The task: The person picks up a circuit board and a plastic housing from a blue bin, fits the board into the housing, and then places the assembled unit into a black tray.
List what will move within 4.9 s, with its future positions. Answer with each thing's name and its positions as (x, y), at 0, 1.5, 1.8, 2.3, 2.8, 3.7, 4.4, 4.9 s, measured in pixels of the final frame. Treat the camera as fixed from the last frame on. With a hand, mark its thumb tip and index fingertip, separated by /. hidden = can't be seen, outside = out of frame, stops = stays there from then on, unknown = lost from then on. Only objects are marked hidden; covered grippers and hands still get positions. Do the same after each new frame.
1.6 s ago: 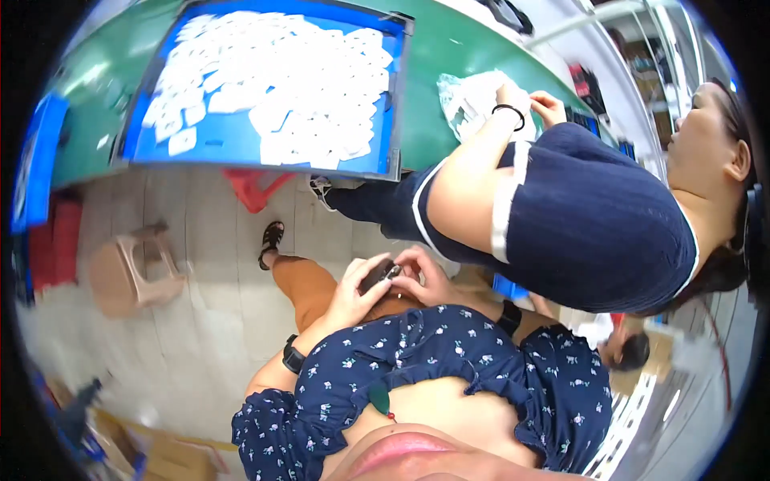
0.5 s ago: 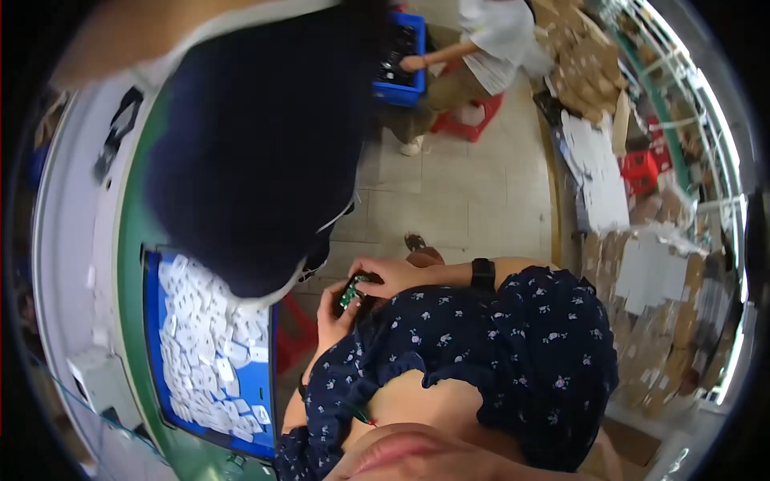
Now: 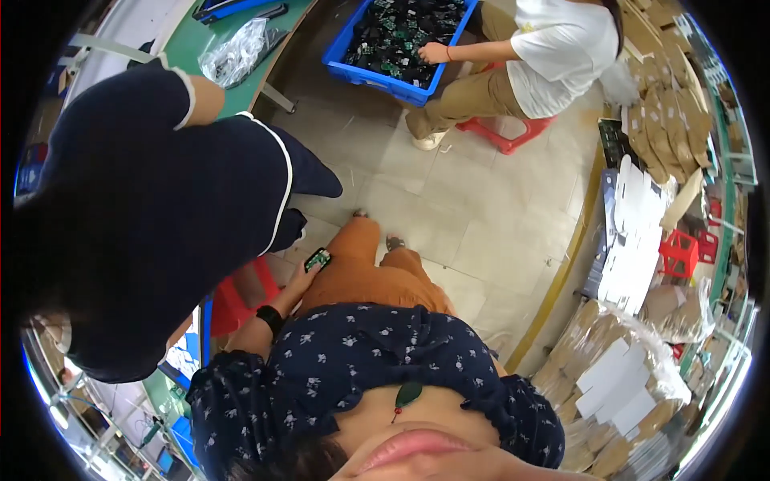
black housing with fitted circuit board: (318, 260) (297, 135) (298, 121) (255, 88) hidden hidden hidden outside
smartphone: hidden (329, 154) (329, 154) (334, 115) (307, 36) (443, 118) hidden hidden
left hand: (317, 268)/(311, 259) (300, 132)/(298, 141) (294, 118)/(298, 127) (256, 86)/(250, 95) (304, 32)/(309, 32) (402, 25)/(409, 38) (432, 31)/(442, 39) outside
right hand: (428, 295)/(425, 285) (419, 75)/(417, 77) (369, 50)/(363, 51) (329, 50)/(308, 51) outside (482, 84)/(483, 82) (445, 81)/(445, 73) outside

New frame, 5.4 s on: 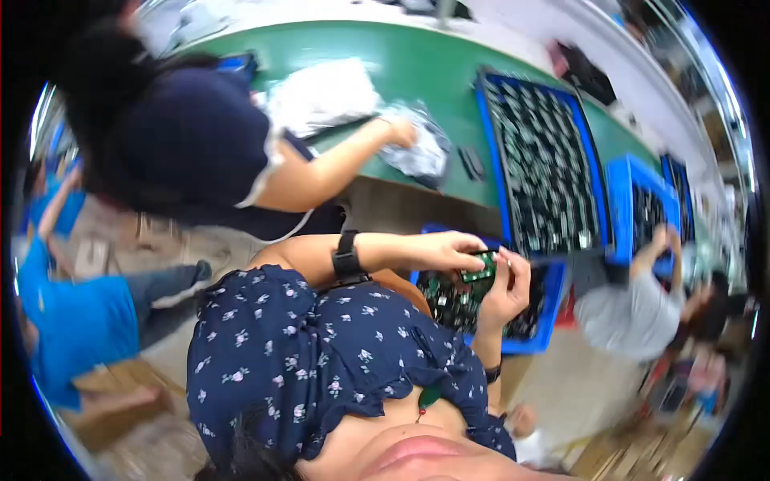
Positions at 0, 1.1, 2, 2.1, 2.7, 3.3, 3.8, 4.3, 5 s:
black housing with fitted circuit board: (478, 267) (528, 223) (577, 232) (580, 237) (573, 273) (562, 277) (547, 265) (542, 263) (547, 267)
left hand: (486, 263)/(492, 258) (524, 232)/(524, 212) (573, 237)/(582, 237) (575, 244)/(580, 242) (565, 277)/(564, 276) (552, 287)/(573, 277) (539, 269)/(558, 265) (534, 270)/(557, 264) (537, 274)/(562, 266)
right hand: (503, 258)/(505, 252) (543, 226)/(547, 221) (581, 246)/(578, 246) (580, 253)/(578, 255) (567, 286)/(573, 290) (565, 291)/(567, 294) (546, 283)/(552, 286) stops

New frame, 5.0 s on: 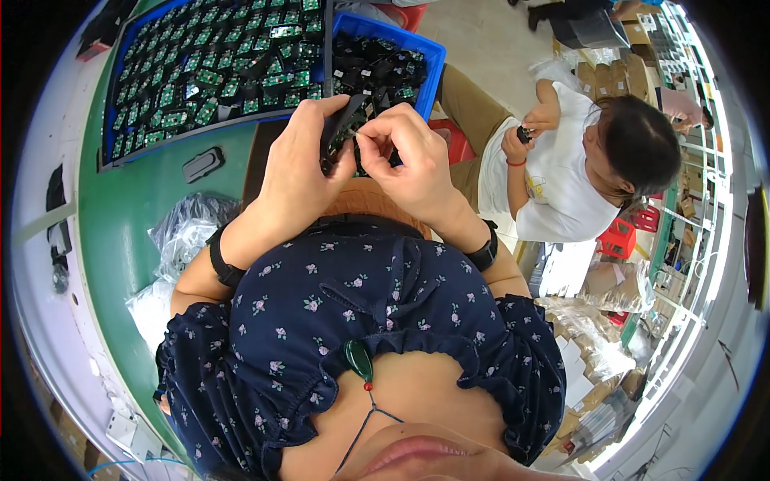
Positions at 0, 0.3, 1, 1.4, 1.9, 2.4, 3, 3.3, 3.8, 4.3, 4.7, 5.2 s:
black housing with fitted circuit board: (342, 130) (342, 131) (342, 119) (354, 107) (342, 103) (361, 127) (280, 122) (286, 121) (287, 120) (278, 107) hidden hidden
left hand: (349, 145)/(344, 102) (348, 146)/(342, 103) (345, 134)/(346, 98) (354, 132)/(348, 86) (353, 129)/(339, 85) (361, 152)/(369, 126) (291, 143)/(276, 108) (295, 143)/(284, 110) (291, 134)/(293, 106) (283, 114)/(275, 95) (212, 79)/(205, 74) (322, 152)/(328, 143)
right hand: (365, 139)/(371, 132) (364, 137)/(368, 132) (367, 131)/(377, 112) (372, 118)/(382, 110) (367, 112)/(368, 101) (369, 127)/(361, 111) (303, 125)/(302, 116) (302, 117)/(304, 113) (303, 125)/(319, 108) (325, 125)/(327, 126) (382, 152)/(379, 161) (380, 131)/(377, 122)

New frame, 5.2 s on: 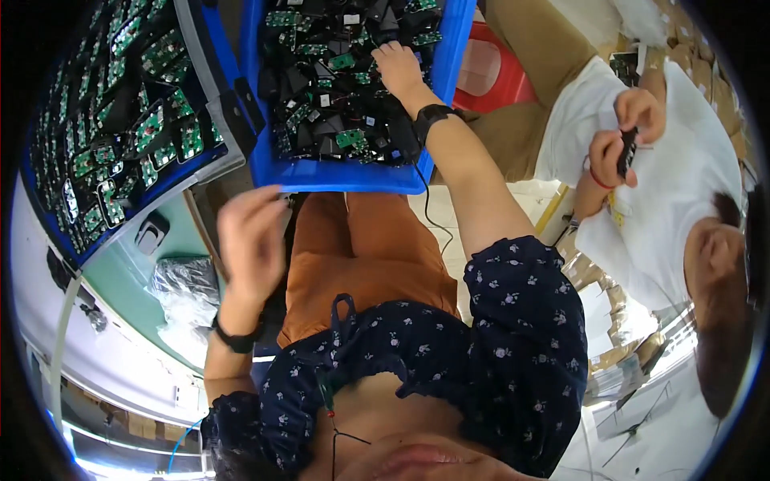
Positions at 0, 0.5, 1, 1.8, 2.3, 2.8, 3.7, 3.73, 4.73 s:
black plastic housing: hidden (365, 96) (373, 123) (240, 316) (233, 404) (230, 404) (246, 376) (245, 373) (272, 357)
green circuit board: hidden (374, 90) (394, 108) (388, 283) (326, 398) (339, 425) (303, 419) (297, 416) (276, 363)
left hand: (268, 209)/(270, 198) (373, 92)/(364, 79) (377, 128)/(381, 95) (217, 353)/(253, 268) (214, 427)/(223, 367) (210, 426)/(226, 369) (226, 397)/(225, 343) (229, 394)/(223, 340) (293, 374)/(254, 335)
right hand: (385, 61)/(378, 50) (385, 92)/(387, 86) (406, 110)/(406, 100) (429, 300)/(406, 302) (376, 403)/(345, 392) (395, 428)/(358, 409) (367, 435)/(346, 397) (364, 434)/(345, 393) (312, 375)/(346, 370)

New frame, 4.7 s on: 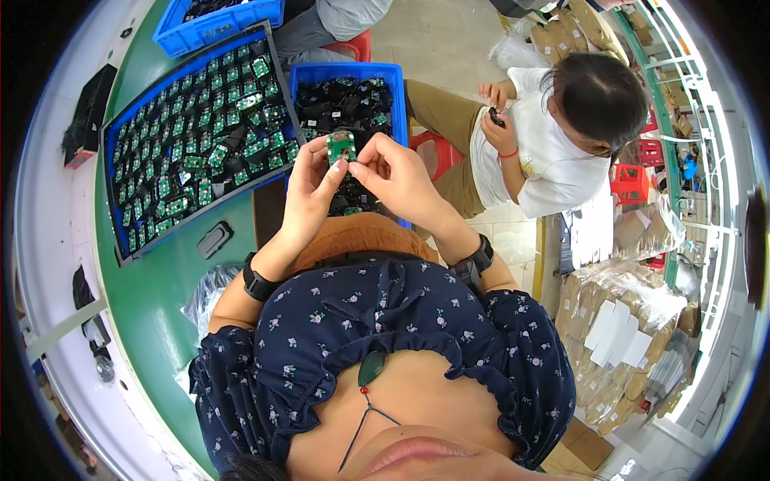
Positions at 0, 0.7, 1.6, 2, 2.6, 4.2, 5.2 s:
black plastic housing: (339, 153) (339, 152) (342, 174) (341, 176) (338, 176) (323, 172) (317, 169)
green circuit board: (342, 149) (344, 152) (343, 177) (343, 178) (338, 177) (324, 172) (319, 168)
left hand: (345, 164)/(337, 138) (339, 162)/(335, 137) (339, 185)/(340, 162) (332, 179)/(337, 159) (322, 172)/(333, 155) (327, 173)/(324, 151) (320, 175)/(317, 152)
right hand: (352, 169)/(367, 169) (359, 156)/(374, 132) (355, 179)/(354, 157) (355, 179)/(352, 160) (350, 190)/(343, 180) (346, 161)/(346, 160) (348, 168)/(353, 164)

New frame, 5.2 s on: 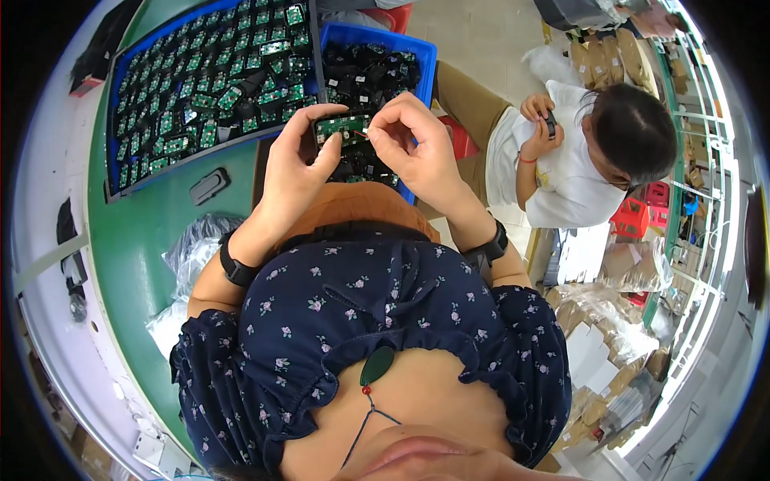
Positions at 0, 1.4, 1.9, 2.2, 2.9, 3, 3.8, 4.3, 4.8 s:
black plastic housing: (339, 129) (335, 140) (326, 138) (327, 138) (339, 139) (336, 132) (334, 137) (336, 134) (339, 133)
right hand: (374, 134)/(380, 131) (363, 130)/(365, 125) (354, 134)/(360, 130) (358, 132)/(363, 128) (370, 125)/(375, 122) (373, 121)/(380, 121) (360, 146)/(368, 142) (360, 145)/(367, 142) (364, 144)/(372, 139)

